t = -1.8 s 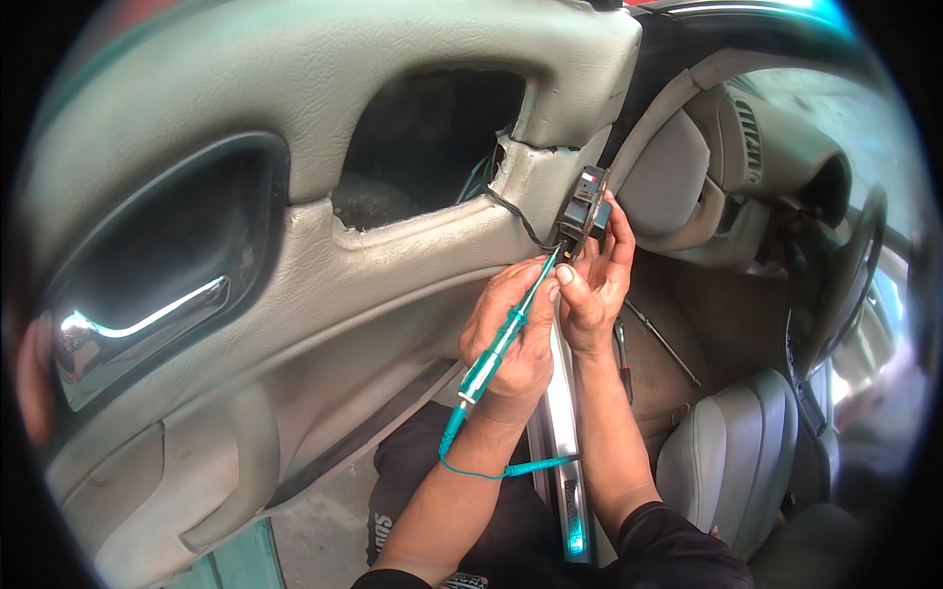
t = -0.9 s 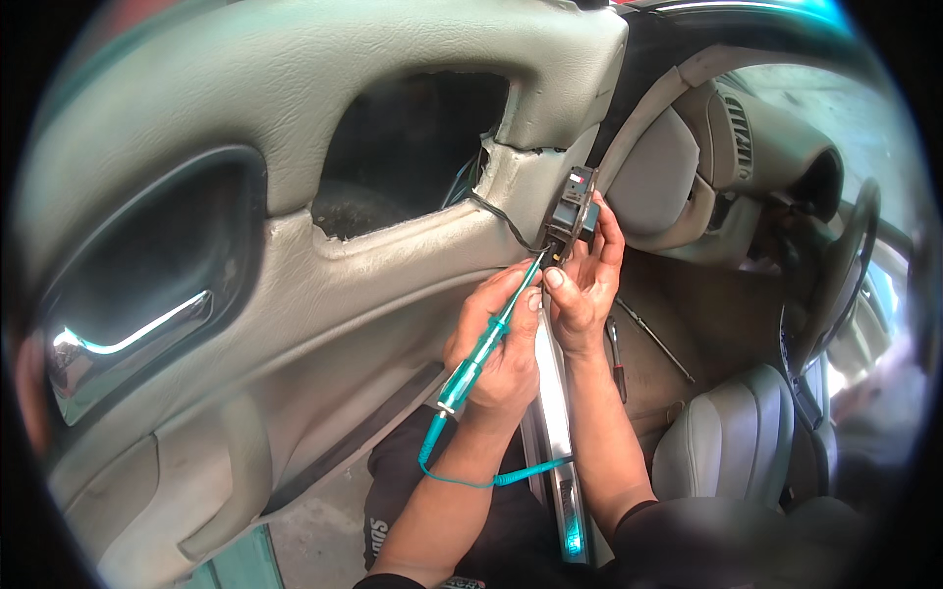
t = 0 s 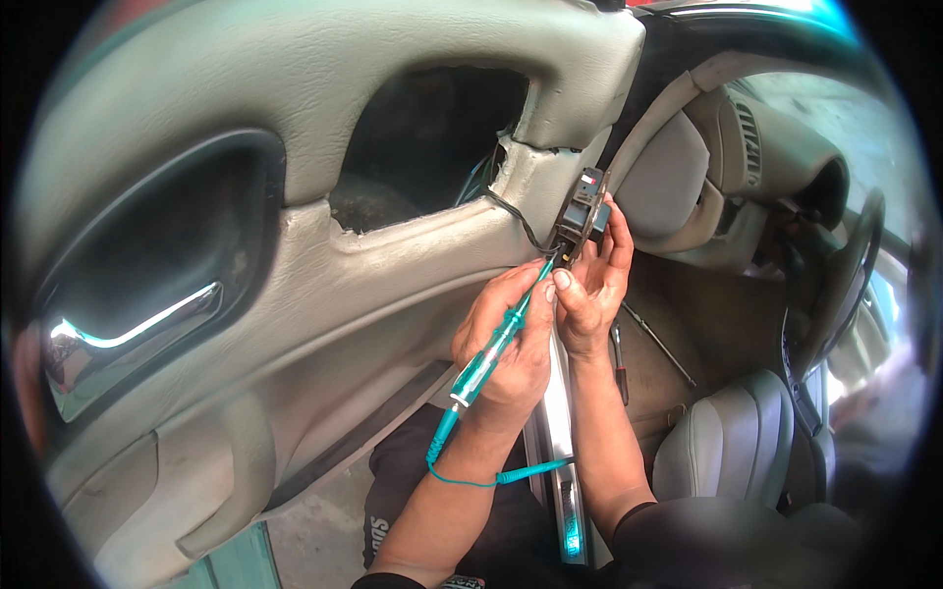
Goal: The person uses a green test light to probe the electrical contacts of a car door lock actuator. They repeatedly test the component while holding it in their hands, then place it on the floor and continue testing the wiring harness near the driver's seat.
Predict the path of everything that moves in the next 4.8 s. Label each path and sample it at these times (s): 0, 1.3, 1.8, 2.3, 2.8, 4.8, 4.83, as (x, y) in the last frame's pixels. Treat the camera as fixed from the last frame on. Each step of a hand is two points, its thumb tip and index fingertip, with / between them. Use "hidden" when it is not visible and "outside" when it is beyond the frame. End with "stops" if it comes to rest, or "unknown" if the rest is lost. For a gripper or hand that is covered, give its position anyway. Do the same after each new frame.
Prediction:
green test light with coiled cord: (492, 349) (481, 321) (460, 322) (443, 308) stops
black door switch module with brown faceplate: (582, 215) (582, 210) (569, 209) (555, 208) (541, 208) (566, 191) (567, 191)
left hand: (546, 289)/(535, 269) (533, 272)/(519, 264) (523, 255)/(524, 250) (512, 252)/(507, 239) (513, 249)/(505, 246) stops
right hand: (558, 275)/(619, 197) (560, 266)/(610, 189) (558, 242)/(603, 193) (613, 267)/(630, 197) (560, 214)/(581, 178) (587, 220)/(584, 167) (586, 220)/(584, 168)

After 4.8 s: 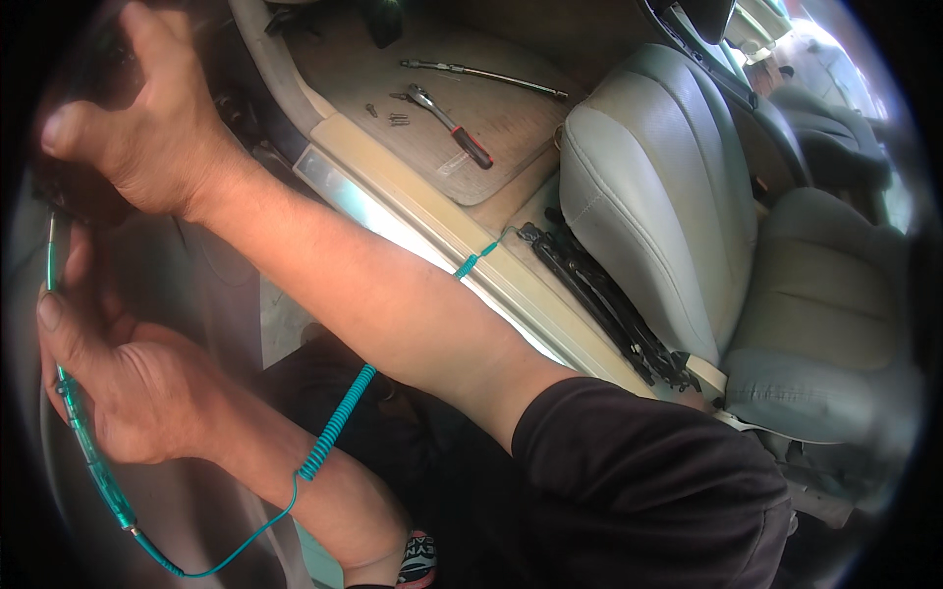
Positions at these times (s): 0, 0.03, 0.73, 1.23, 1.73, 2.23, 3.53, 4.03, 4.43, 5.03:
green test light with coiled cord: (78, 415) (78, 414) (71, 423) (102, 376) (127, 391) (76, 408) (61, 471) (120, 396) (129, 386) (127, 376)
black door switch module with brown faceplate: (81, 100) (82, 99) (81, 95) (121, 100) (129, 105) (96, 104) hidden (124, 114) stops
left hand: (47, 289)/(69, 255) (46, 291)/(69, 253) (42, 290)/(70, 251) (84, 251)/(68, 257) (93, 258)/(79, 255) (50, 282)/(71, 271) (86, 283)/(84, 271) (85, 257)/(72, 257) (95, 255)/(83, 250) (99, 254)/(84, 253)

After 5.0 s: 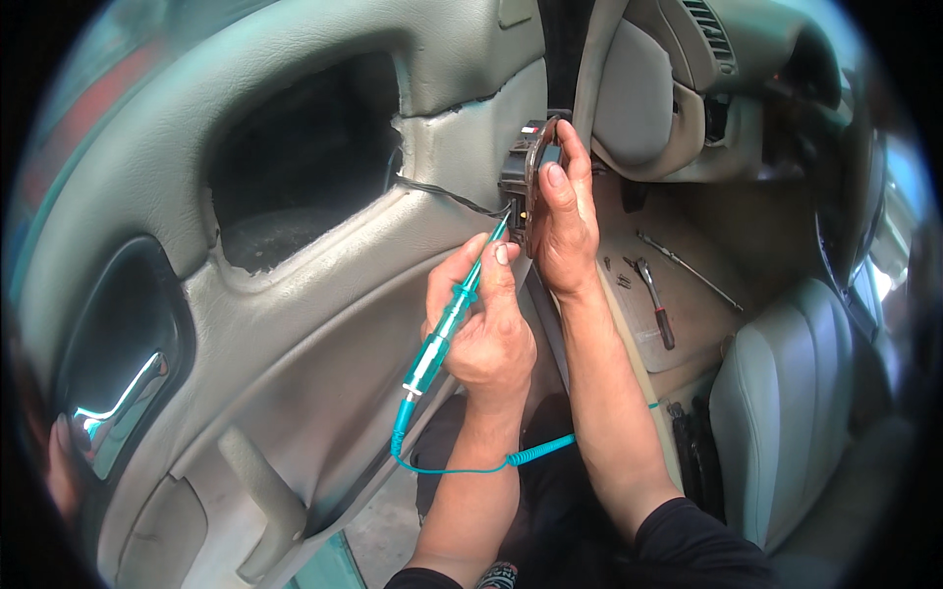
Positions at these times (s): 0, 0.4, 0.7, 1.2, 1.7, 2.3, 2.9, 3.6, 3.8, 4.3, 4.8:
right hand: (548, 164)/(557, 128) (529, 214)/(564, 126) (495, 227)/(560, 141) (514, 223)/(571, 136) (514, 231)/(569, 139) (508, 237)/(564, 141) (511, 237)/(565, 144) (510, 236)/(571, 139) (510, 234)/(569, 139) (511, 234)/(570, 138) (570, 211)/(585, 137)

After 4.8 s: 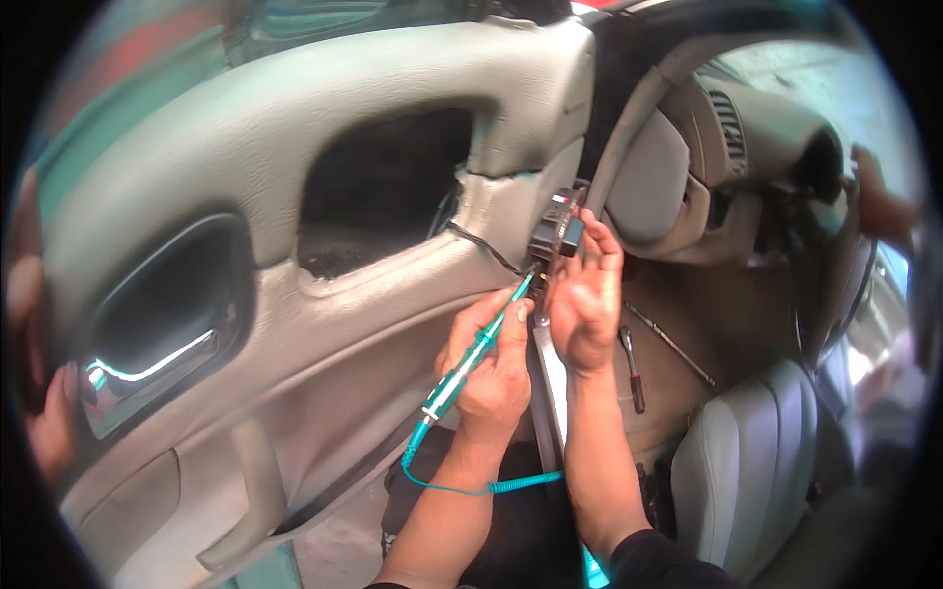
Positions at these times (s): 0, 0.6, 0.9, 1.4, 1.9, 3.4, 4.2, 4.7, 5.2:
green test light with coiled cord: (469, 364) (514, 417) (515, 424) (485, 410) (521, 416) (483, 374) (481, 371) (485, 372) (488, 377)
black door switch module with brown faceplate: (557, 240) (599, 239) (597, 254) (591, 271) (596, 256) (567, 222) (568, 224) (569, 226) (575, 235)
left hand: (518, 308)/(506, 295) (569, 345)/(549, 327) (562, 350)/(546, 334) (534, 349)/(527, 332) (567, 352)/(545, 328) (533, 320)/(523, 304) stops
right hand: (580, 279)/(603, 213) (652, 179)/(602, 173) (658, 201)/(610, 184) (657, 232)/(614, 202) (644, 198)/(592, 174) (548, 288)/(607, 184) (545, 298)/(604, 201) (547, 307)/(603, 203) (550, 304)/(606, 210)

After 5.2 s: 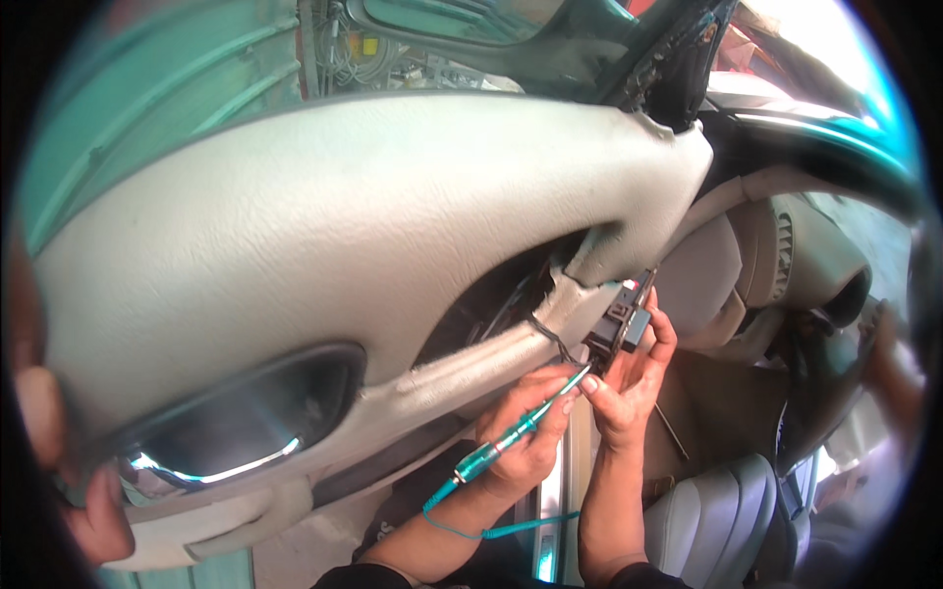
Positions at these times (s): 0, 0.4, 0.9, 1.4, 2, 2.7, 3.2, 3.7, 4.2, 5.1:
green test light with coiled cord: (510, 437) (508, 439) (509, 435) (506, 436) (502, 437) (480, 414) (500, 424) (495, 425) (495, 434) (502, 446)
black door switch module with brown faceplate: (622, 324) (620, 328) (621, 318) (621, 320) (623, 322) (608, 308) (628, 320) (615, 312) (613, 316) (636, 329)
left hand: (562, 394)/(561, 382) (562, 396)/(561, 381) (563, 394)/(558, 380) (562, 391)/(560, 379) (559, 395)/(554, 380) (518, 376)/(516, 357) (539, 392)/(531, 367) (544, 392)/(539, 373) (555, 394)/(551, 376) (561, 415)/(557, 392)
right hand: (581, 382)/(654, 307) (580, 382)/(655, 305) (579, 377)/(653, 303) (579, 380)/(658, 300) (583, 376)/(658, 297) (544, 370)/(626, 294) (565, 393)/(658, 304) (600, 355)/(649, 290) (621, 344)/(656, 286) (641, 373)/(681, 305)

